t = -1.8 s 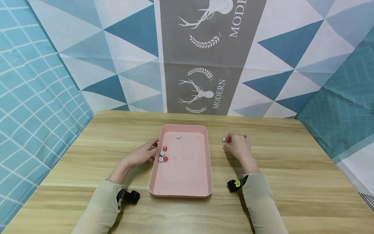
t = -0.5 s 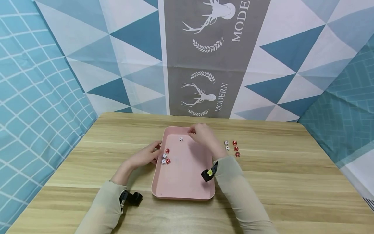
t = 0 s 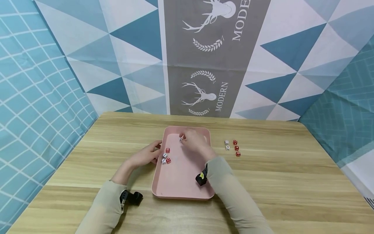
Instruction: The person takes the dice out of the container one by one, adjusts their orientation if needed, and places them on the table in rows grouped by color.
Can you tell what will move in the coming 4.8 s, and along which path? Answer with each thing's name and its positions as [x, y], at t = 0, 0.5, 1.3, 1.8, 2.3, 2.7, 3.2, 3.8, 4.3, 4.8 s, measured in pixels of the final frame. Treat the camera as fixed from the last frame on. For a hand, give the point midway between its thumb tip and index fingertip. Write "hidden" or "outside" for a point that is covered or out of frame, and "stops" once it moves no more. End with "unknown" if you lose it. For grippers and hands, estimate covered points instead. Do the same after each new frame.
white die: [181, 139] [181, 140] [183, 144] [186, 139] [195, 132] [206, 137] [221, 144] [233, 148] [230, 152] [230, 153]
right hand: [177, 139] [174, 141] [179, 145] [181, 140] [191, 132] [201, 138] [217, 145] [229, 149] [226, 153] [226, 154]

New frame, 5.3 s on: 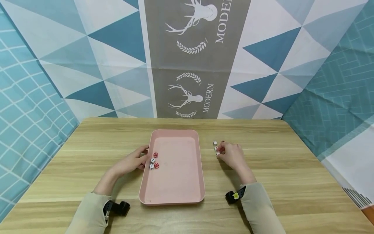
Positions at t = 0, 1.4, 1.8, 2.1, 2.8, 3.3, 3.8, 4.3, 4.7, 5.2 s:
red die: [156, 165] [156, 165] [156, 165] [156, 165] [156, 165] [158, 168] [160, 162] [170, 152] [182, 149] [197, 149]
right hand: [214, 155] [177, 138] [167, 143] [161, 152] [154, 166] [156, 170] [157, 164] [166, 152] [177, 151] [194, 151]

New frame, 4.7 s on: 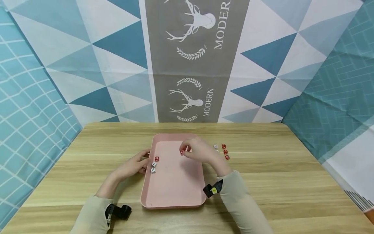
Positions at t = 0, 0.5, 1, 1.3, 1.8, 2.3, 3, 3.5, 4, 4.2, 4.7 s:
red die: [182, 152] [198, 151] [211, 153] [218, 153] [229, 155] [229, 160] stops
right hand: [178, 154] [194, 153] [208, 154] [214, 155] [227, 157] [229, 162] [228, 162] [229, 161] [218, 152] [210, 148] [194, 144]

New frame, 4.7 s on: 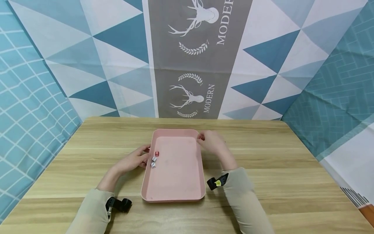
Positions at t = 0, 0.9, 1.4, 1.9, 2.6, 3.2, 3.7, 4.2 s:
red die: [157, 154] [157, 154] [157, 154] [157, 154] [163, 154] [178, 146] [187, 147] [200, 148]
right hand: [194, 140] [168, 144] [158, 153] [155, 157] [161, 156] [173, 147] [182, 149] [196, 150]

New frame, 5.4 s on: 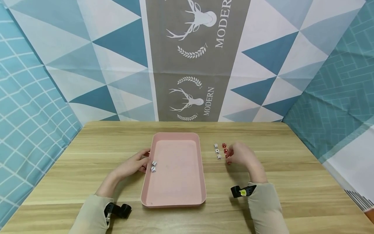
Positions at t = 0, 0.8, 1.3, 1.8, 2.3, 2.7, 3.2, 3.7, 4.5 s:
red die: [227, 156] [229, 163] [230, 167] stops
right hand: [225, 160] [227, 167] [229, 167] [211, 154] [187, 146] [175, 145] [162, 154] [152, 162] [154, 168]

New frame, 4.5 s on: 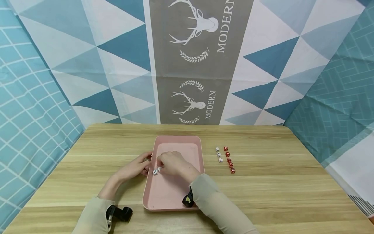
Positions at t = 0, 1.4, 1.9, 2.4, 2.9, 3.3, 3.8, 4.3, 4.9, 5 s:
white die: [159, 169] [190, 151] [205, 150] [216, 156] [222, 165] [222, 164] hidden hidden [223, 165] [223, 165]
right hand: [156, 171] [186, 151] [201, 151] [213, 158] [220, 165] [221, 165] [211, 159] [194, 151] [175, 150] [171, 152]

